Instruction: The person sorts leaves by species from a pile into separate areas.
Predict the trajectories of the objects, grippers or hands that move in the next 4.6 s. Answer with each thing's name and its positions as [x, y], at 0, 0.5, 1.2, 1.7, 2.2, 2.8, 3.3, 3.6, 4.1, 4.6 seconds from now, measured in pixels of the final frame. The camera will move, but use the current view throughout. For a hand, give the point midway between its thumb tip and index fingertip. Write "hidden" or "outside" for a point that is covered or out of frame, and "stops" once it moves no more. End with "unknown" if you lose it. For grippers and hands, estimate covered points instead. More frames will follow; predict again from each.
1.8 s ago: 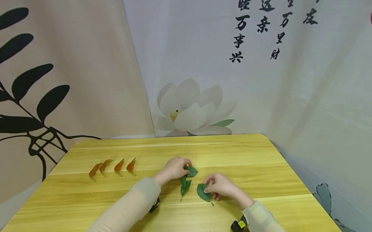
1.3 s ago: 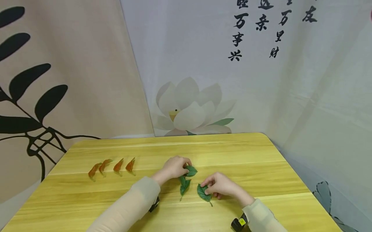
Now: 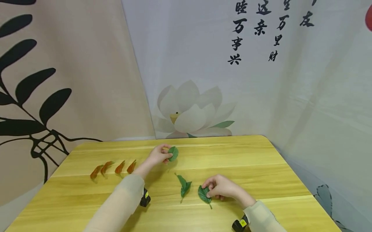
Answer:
green leaf: [204, 195] [204, 194] [205, 193] [205, 192] [205, 180] [192, 155] [186, 156] stops
right hand: [201, 193] [201, 192] [201, 191] [202, 189] [203, 176] [189, 153] [183, 154] [182, 155] [181, 155] [184, 151]

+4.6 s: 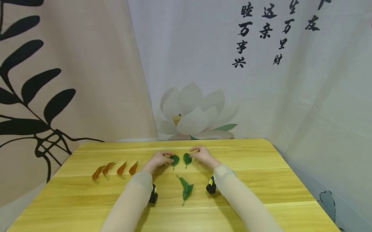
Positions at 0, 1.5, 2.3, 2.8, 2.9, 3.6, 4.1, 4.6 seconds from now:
green leaf: [184, 183] [184, 183] [189, 187] [186, 191] [186, 192] [186, 195] [184, 185] [185, 176]
green leaf: [187, 192] [186, 193] [193, 194] [196, 195] stops
left hand: [171, 158] [185, 176] [184, 180] [186, 184] [187, 185] [182, 191] [180, 182] [184, 175]
right hand: [186, 153] [185, 187] [190, 191] stops

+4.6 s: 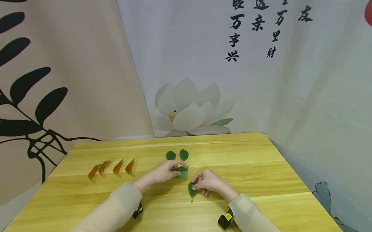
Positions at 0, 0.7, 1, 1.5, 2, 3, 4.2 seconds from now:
green leaf: [181, 172] [191, 159] [195, 152] [196, 154] [195, 155] stops
green leaf: [193, 189] [193, 189] [193, 189] [193, 189] [193, 188] [205, 155] [205, 154]
left hand: [180, 171] [190, 159] [193, 152] stops
right hand: [189, 186] [189, 186] [189, 185] [189, 185] [189, 185] [202, 154] [198, 152]

